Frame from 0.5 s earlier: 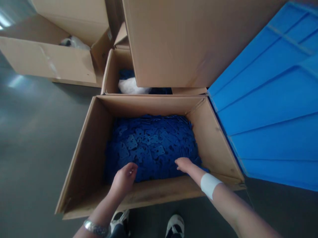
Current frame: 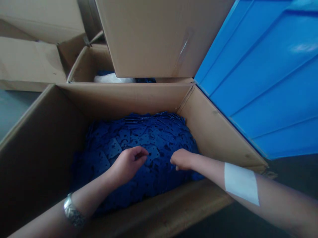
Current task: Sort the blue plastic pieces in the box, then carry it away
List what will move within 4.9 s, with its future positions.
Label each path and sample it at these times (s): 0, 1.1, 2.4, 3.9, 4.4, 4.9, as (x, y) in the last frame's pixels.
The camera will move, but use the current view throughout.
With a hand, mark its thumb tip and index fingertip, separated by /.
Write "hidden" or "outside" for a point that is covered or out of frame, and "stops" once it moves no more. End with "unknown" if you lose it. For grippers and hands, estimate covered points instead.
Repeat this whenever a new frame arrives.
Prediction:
flat blue plastic piece: hidden (150, 162) (152, 151) (153, 150) (151, 154) (151, 150)
left hand: (147, 156)/(147, 156) (154, 163)/(150, 156) (141, 154)/(134, 156) (140, 146)/(137, 146) (149, 162)/(139, 158) (139, 145)/(133, 143)
right hand: (178, 169)/(177, 167) (153, 164)/(151, 161) (165, 147)/(166, 143) (168, 142)/(166, 140) (166, 138)/(160, 141) (163, 146)/(162, 148)

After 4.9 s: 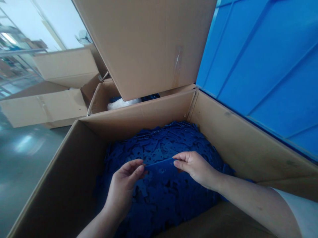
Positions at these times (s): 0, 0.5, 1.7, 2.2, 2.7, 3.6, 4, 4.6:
open cardboard box of blue plastic pieces: (161, 171) (161, 171) (161, 171) (161, 171) (144, 186) (162, 194) (169, 208) outside
flat blue plastic piece: (160, 169) (160, 169) (160, 175) hidden hidden hidden hidden hidden
left hand: (145, 166)/(141, 163) (140, 173)/(138, 169) (143, 165)/(138, 175) unknown
right hand: (172, 164)/(171, 166) (178, 165)/(178, 166) (178, 159)/(178, 163) outside/(219, 210) outside outside unknown

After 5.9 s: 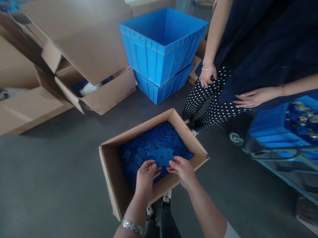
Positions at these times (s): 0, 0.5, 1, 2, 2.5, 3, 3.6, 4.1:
flat blue plastic piece: (160, 158) (160, 167) (165, 175) (168, 211) (134, 217) (96, 223) (131, 184) (137, 187)
left hand: (157, 162)/(153, 161) (150, 162)/(148, 163) (152, 173)/(149, 175) (155, 201)/(153, 210) (125, 185)/(128, 186) (83, 213)/(92, 213) (127, 180)/(125, 168) (130, 177)/(129, 172)
right hand: (168, 161)/(168, 161) (168, 167)/(168, 165) (176, 169)/(173, 166) (179, 189)/(177, 188) (156, 125)/(153, 126) (122, 201)/(122, 200) (143, 184)/(144, 183) (150, 189)/(149, 184)

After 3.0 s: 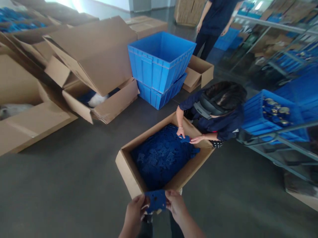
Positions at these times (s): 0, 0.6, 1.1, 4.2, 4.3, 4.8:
open cardboard box of blue plastic pieces: (164, 157) (164, 157) (164, 157) (173, 142) (179, 140) (199, 120)
flat blue plastic piece: (156, 200) (170, 170) (176, 171) hidden hidden hidden
left hand: (147, 192)/(147, 196) (168, 167)/(160, 161) (170, 164)/(164, 163) (144, 149)/(151, 145) (150, 145)/(155, 143) (177, 121)/(177, 121)
right hand: (169, 182)/(167, 183) (182, 167)/(178, 169) (188, 169)/(183, 169) (165, 165)/(165, 167) (169, 166)/(175, 163) (201, 137)/(199, 138)

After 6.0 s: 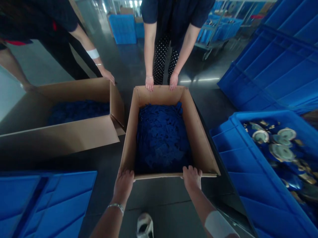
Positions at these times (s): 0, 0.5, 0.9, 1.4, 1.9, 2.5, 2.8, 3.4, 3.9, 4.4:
open cardboard box of blue plastic pieces: (164, 134) (165, 95) (170, 78) (181, 63) (198, 58) (224, 53) (236, 53) (258, 45) (278, 43) (292, 40)
right hand: (186, 174)/(185, 171) (173, 114)/(174, 114) (168, 94)/(168, 95) (175, 74)/(174, 76) (189, 65)/(189, 66) (218, 57)/(217, 59) (231, 55)/(229, 56) (254, 50)/(253, 51) (273, 48)/(273, 49) (300, 45)/(299, 46)

